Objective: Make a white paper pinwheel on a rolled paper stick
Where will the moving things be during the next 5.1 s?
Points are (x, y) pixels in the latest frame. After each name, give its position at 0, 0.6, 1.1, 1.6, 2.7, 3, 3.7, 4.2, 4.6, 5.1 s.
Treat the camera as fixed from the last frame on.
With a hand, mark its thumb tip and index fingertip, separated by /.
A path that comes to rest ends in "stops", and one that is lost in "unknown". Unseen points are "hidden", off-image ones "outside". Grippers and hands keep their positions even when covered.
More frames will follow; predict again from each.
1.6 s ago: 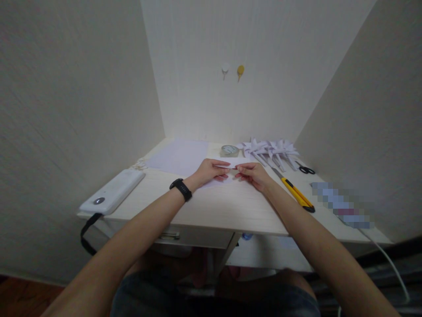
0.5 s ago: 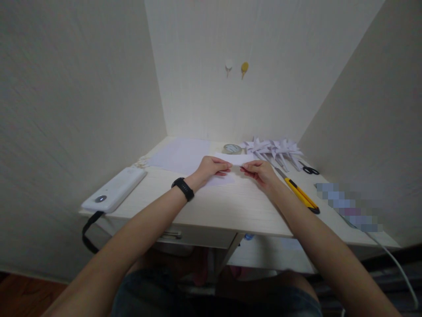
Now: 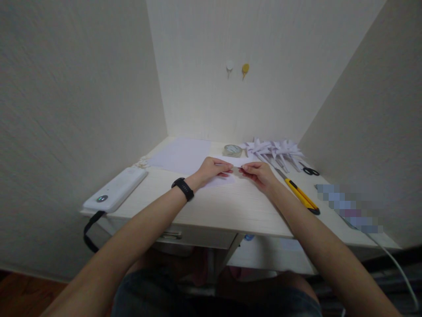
folded white paper strip: (235, 163) (237, 162) (237, 161) (237, 160) (227, 178) (230, 168) (233, 181) (233, 176) stops
left hand: (234, 168)/(232, 168) (234, 167)/(230, 168) (232, 165)/(230, 164) (233, 165)/(232, 167) (237, 176)/(230, 178) (235, 165)/(230, 167) (231, 174)/(231, 172) (233, 168)/(231, 166) (233, 167)/(232, 166) (231, 171)/(233, 166)
right hand: (242, 168)/(243, 167) (246, 164)/(250, 165) (248, 165)/(248, 165) (245, 165)/(247, 165) (244, 168)/(245, 167) (239, 164)/(237, 162) (239, 177)/(240, 176) (240, 170)/(239, 167) stops

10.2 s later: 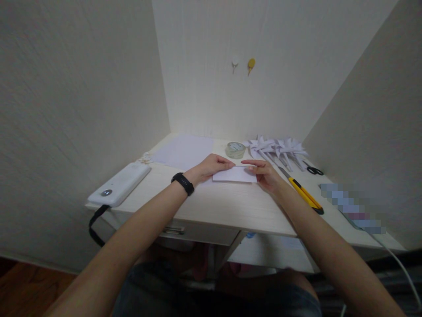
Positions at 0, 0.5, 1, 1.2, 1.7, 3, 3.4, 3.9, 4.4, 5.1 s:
right hand: (247, 170)/(242, 163) (242, 169)/(240, 169) (243, 168)/(241, 167) (244, 167)/(242, 167) (244, 169)/(242, 171) (243, 170)/(242, 167) (244, 171)/(241, 168) (246, 171)/(241, 172) (245, 171)/(241, 168) (245, 172)/(242, 166)

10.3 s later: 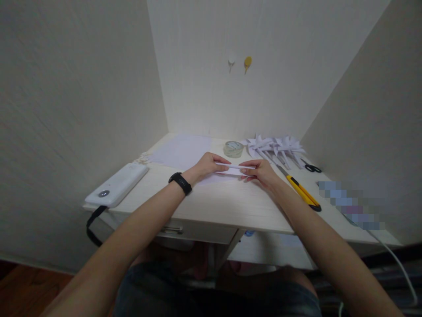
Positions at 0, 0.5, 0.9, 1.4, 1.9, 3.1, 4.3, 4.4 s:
right hand: (239, 172)/(239, 166) (243, 170)/(239, 170) (248, 162)/(242, 167) (240, 169)/(238, 167) stops

